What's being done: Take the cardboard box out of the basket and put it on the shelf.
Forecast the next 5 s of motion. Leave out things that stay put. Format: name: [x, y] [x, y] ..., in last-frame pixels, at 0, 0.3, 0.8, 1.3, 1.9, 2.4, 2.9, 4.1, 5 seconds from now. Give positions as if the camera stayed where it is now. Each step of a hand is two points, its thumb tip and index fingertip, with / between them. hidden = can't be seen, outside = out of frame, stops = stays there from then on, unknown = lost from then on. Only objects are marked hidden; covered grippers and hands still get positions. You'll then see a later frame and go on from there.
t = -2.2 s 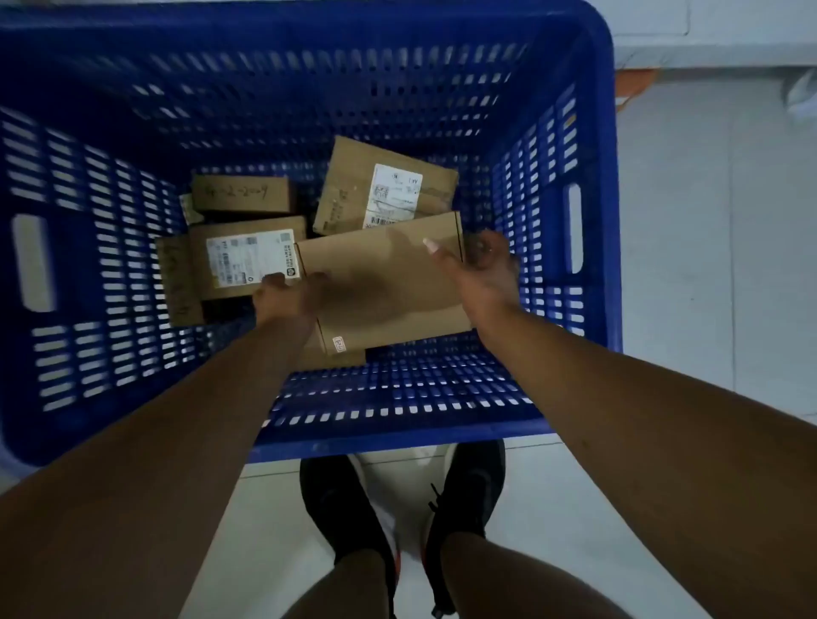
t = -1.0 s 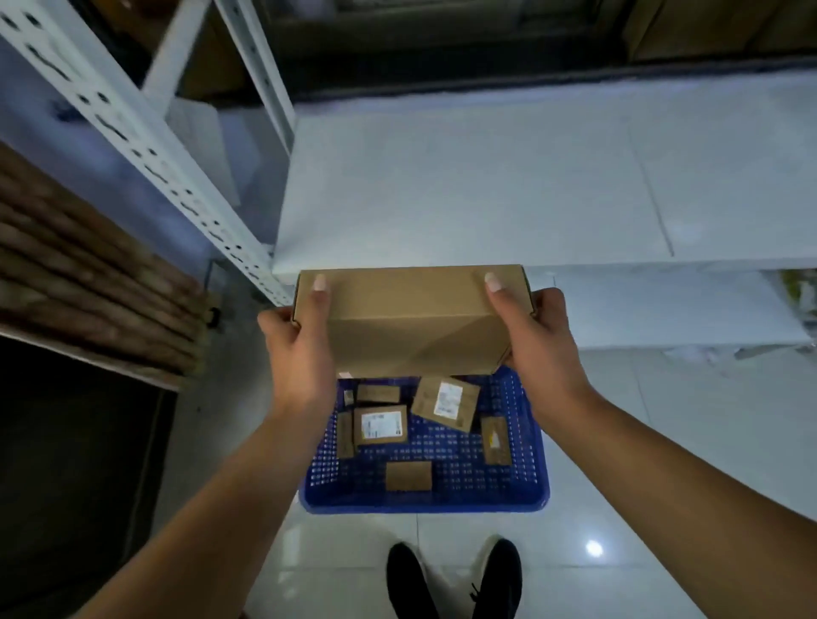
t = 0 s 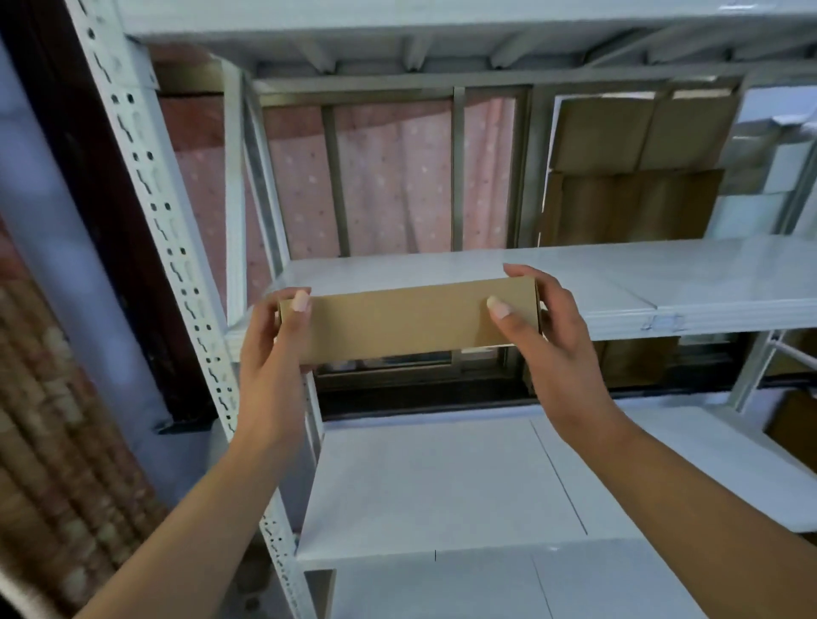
flat cardboard box marked 1-3-1002: [408, 320] [414, 274] [411, 260] [415, 248] [410, 240] [420, 119] outside outside outside
left hand: [298, 301]/[310, 301] [299, 248]/[304, 251] [339, 276]/[328, 274] [386, 197]/[388, 214] [317, 184]/[333, 222] [275, 64]/[323, 104] outside outside outside
right hand: [500, 303]/[503, 269] [541, 222]/[511, 224] [482, 261]/[532, 211] [421, 311]/[463, 173] [456, 227]/[466, 197] [490, 105]/[480, 106] outside outside outside

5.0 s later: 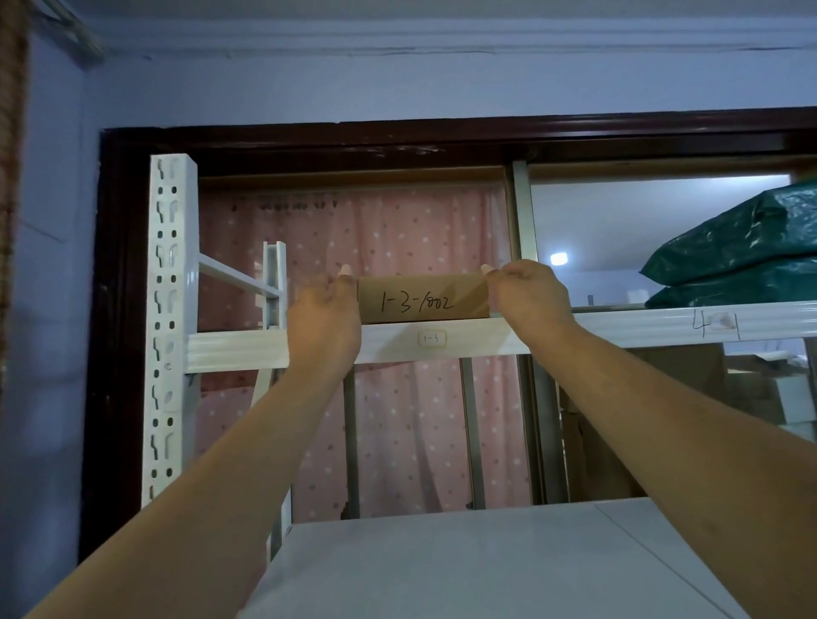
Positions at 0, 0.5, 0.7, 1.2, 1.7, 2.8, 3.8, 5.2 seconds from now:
left hand: [339, 265]/[350, 280] [386, 380]/[407, 381] [383, 555]/[410, 560] outside outside outside outside outside
right hand: [490, 264]/[495, 277] [450, 391]/[447, 394] [456, 585]/[450, 589] outside outside outside outside outside

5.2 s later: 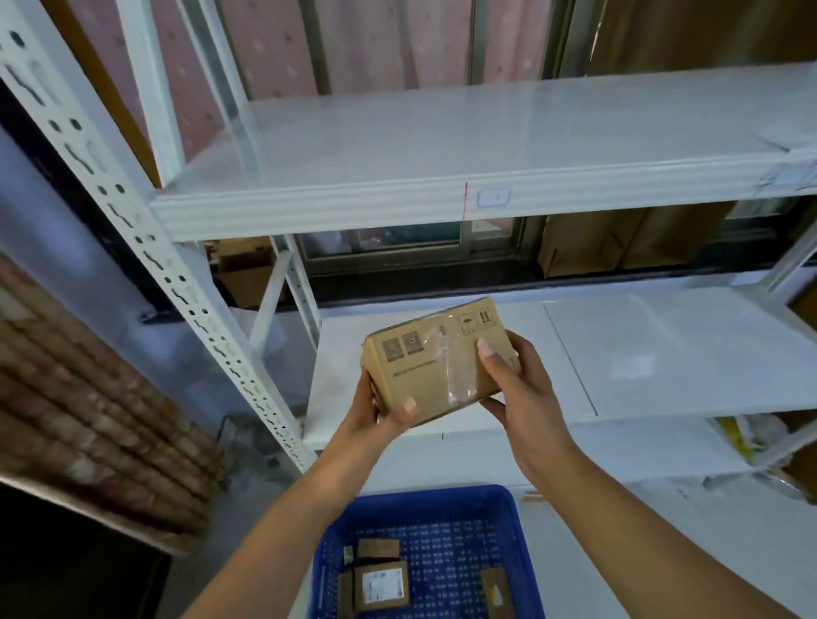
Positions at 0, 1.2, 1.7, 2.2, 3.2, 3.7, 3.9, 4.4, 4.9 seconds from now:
SF Express cardboard box marked 3-4-3014: [438, 361] [402, 340] [422, 314] [598, 294] outside outside outside outside outside
left hand: [426, 395]/[400, 353] [331, 360]/[330, 313] [314, 326]/[328, 306] [483, 292]/[491, 251] outside outside outside outside outside
right hand: [486, 349]/[485, 328] [490, 322]/[480, 307] [514, 312]/[510, 283] [781, 296]/[750, 270] outside outside outside outside outside

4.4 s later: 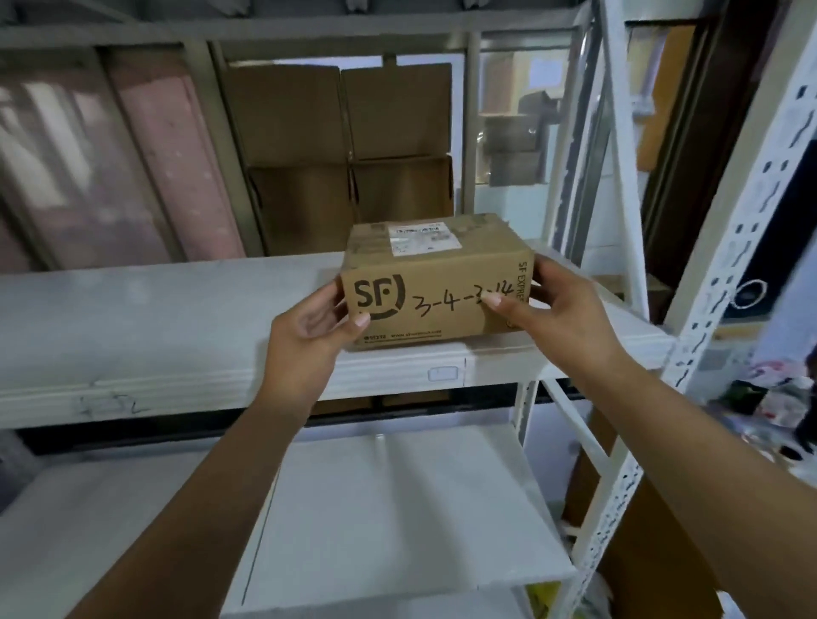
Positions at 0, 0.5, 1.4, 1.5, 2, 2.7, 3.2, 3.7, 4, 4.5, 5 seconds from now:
SF Express cardboard box marked 3-4-3014: [437, 283] [430, 296] [431, 295] [432, 295] [417, 290] [417, 290] [417, 290] hidden hidden hidden hidden
left hand: [366, 320]/[353, 275] [324, 292]/[344, 292] [293, 293]/[344, 299] [294, 293]/[344, 299] [287, 293]/[334, 288] [270, 324]/[297, 310] outside outside outside outside outside
right hand: [490, 293]/[504, 255] [524, 298]/[507, 273] [552, 260]/[507, 271] [552, 259]/[508, 270] [567, 259]/[530, 266] [440, 307]/[442, 313] outside outside outside outside outside

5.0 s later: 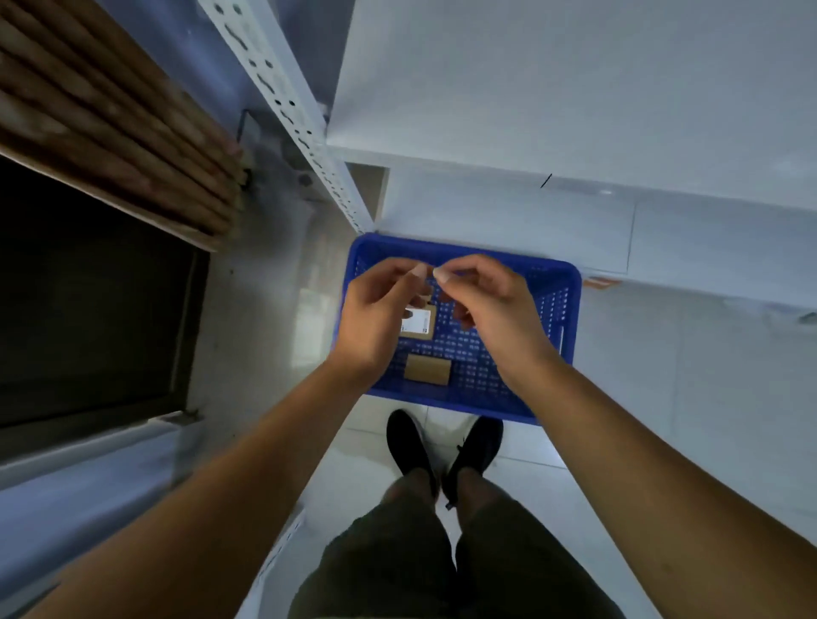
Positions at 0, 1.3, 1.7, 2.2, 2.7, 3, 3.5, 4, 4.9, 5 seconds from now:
small cardboard box marked 2-3-8160: [428, 369] [429, 368] [432, 347] [454, 270] hidden hidden hidden hidden hidden hidden
left hand: [417, 273]/[431, 283] [422, 357]/[415, 361] [421, 332]/[404, 335] [420, 261]/[392, 267] unknown
right hand: [440, 276]/[438, 278] [432, 363]/[444, 361] [454, 333]/[461, 347] [496, 272]/[506, 282] unknown

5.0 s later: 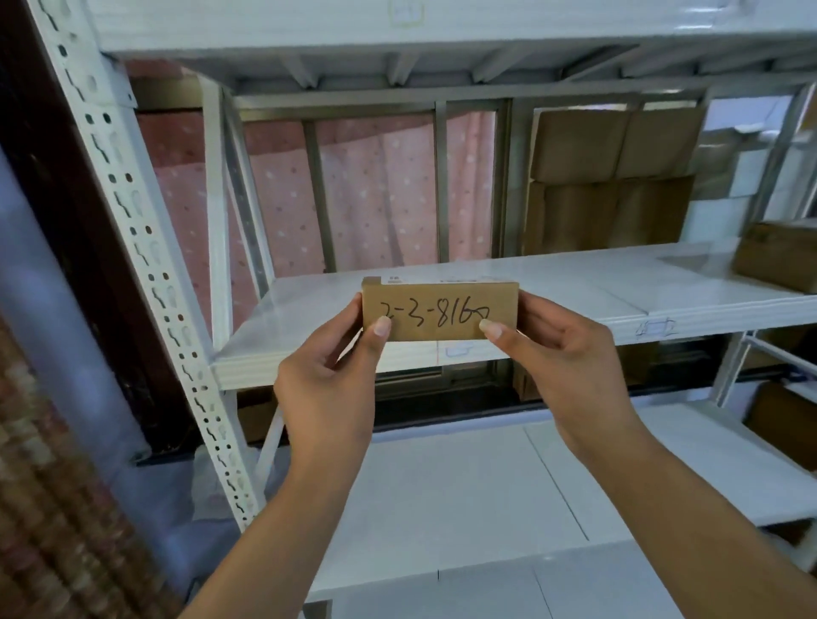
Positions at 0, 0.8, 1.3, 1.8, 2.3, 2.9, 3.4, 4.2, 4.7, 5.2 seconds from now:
small cardboard box marked 2-3-8160: [440, 310] outside outside outside outside outside outside outside outside hidden
left hand: [381, 318]/[366, 289] [697, 82]/[722, 25] outside outside outside outside outside outside [678, 84]/[684, 85] [514, 308]/[525, 309]
right hand: [485, 327]/[495, 288] outside outside outside outside outside outside outside [726, 102]/[714, 103] [555, 315]/[550, 316]

